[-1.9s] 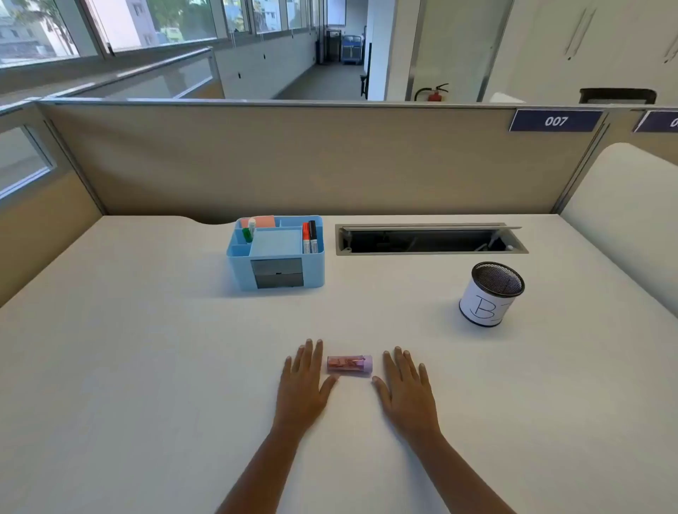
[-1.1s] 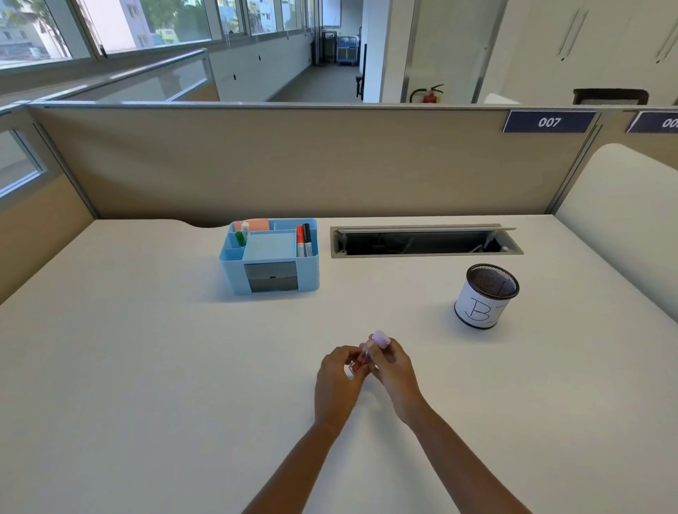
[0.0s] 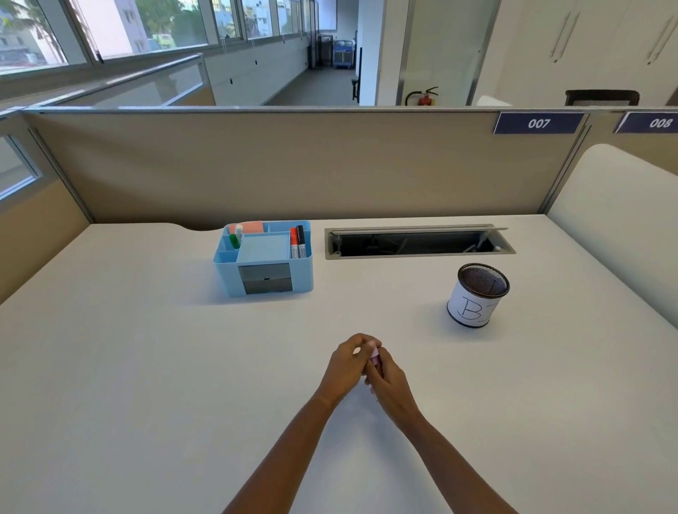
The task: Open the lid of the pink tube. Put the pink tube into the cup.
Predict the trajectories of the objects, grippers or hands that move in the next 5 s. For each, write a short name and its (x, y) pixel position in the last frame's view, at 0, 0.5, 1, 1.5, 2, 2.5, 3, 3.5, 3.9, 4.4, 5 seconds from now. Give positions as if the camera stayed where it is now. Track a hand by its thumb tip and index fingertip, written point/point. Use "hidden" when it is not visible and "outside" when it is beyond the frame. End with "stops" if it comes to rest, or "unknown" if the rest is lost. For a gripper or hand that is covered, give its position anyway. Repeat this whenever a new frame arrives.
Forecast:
translucent pink tube: (374, 366) (376, 363) (393, 354) (450, 308) (513, 263) (511, 272) (504, 275) (499, 276) (495, 280) (491, 281) (499, 274)
small lilac tube lid: (373, 350) (352, 333) (347, 344) (343, 355) (339, 365) stops
left hand: (371, 339)/(377, 341) (355, 328)/(352, 318) (335, 361)/(342, 344) (382, 346)/(359, 319) (468, 309)/(435, 279) (502, 300)/(461, 258) (498, 299)/(466, 268) stops
right hand: (366, 355)/(358, 350) (368, 365)/(370, 343) (379, 359)/(387, 338) (435, 312)/(440, 295) (505, 271)/(510, 258) (505, 280)/(506, 264) (504, 275)/(496, 263) (498, 278)/(495, 258) (498, 274)/(495, 267) (494, 274)/(496, 267) (504, 272)/(504, 261)

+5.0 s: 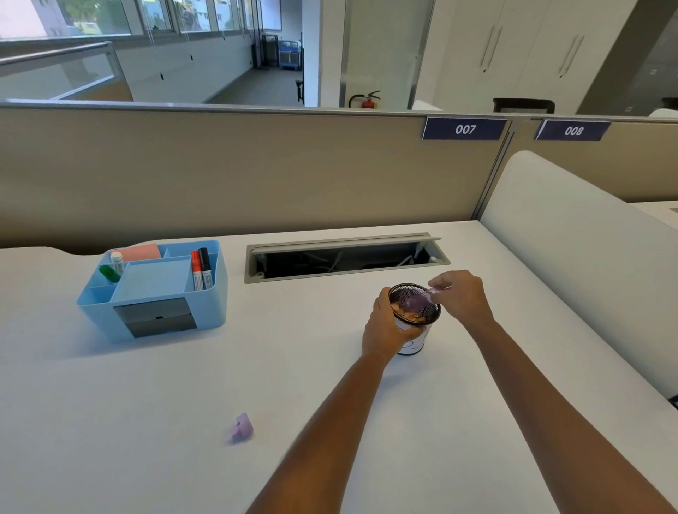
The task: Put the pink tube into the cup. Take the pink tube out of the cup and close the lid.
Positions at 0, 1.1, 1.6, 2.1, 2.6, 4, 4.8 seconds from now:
translucent pink tube: (427, 297) (424, 277) (371, 302) (263, 341) (214, 377) (243, 394) (244, 390)
small lilac tube lid: (242, 427) (242, 427) (242, 427) (242, 427) (248, 426) (255, 384) (261, 377)
left hand: (428, 325)/(396, 289) (414, 324)/(378, 289) (372, 301)/(375, 296) (272, 346)/(265, 331) (220, 384)/(211, 367) (240, 382)/(240, 369) (250, 384)/(250, 363)
right hand: (432, 294)/(432, 281) (435, 291)/(428, 291) (381, 317)/(374, 318) (275, 416)/(275, 397) (248, 426)/(246, 408) (255, 381)/(256, 366) (258, 378)/(261, 360)

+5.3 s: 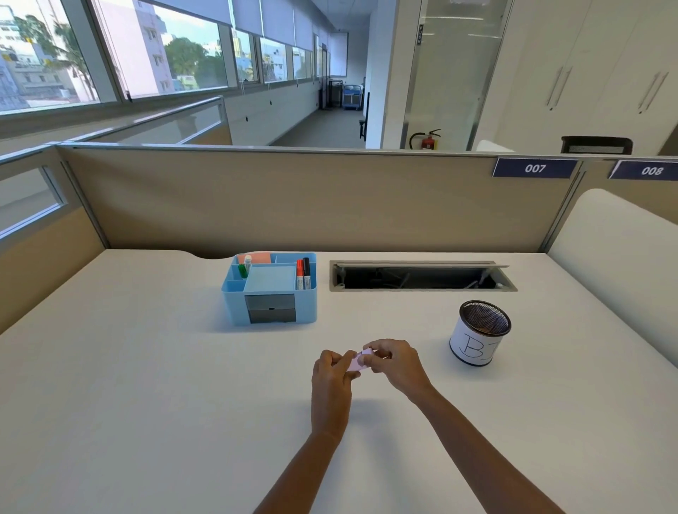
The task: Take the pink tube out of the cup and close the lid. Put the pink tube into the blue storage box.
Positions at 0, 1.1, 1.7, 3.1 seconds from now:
translucent pink tube: (355, 364) (341, 360) (291, 282) (273, 284)
small lilac tube lid: (367, 355) (333, 343) (279, 281) (256, 284)
left hand: (356, 367)/(354, 348) (337, 358)/(345, 358) (284, 358)/(269, 339) (289, 347)/(274, 338)
right hand: (360, 354)/(362, 351) (341, 363)/(345, 354) (298, 286)/(299, 273) (285, 290)/(284, 269)

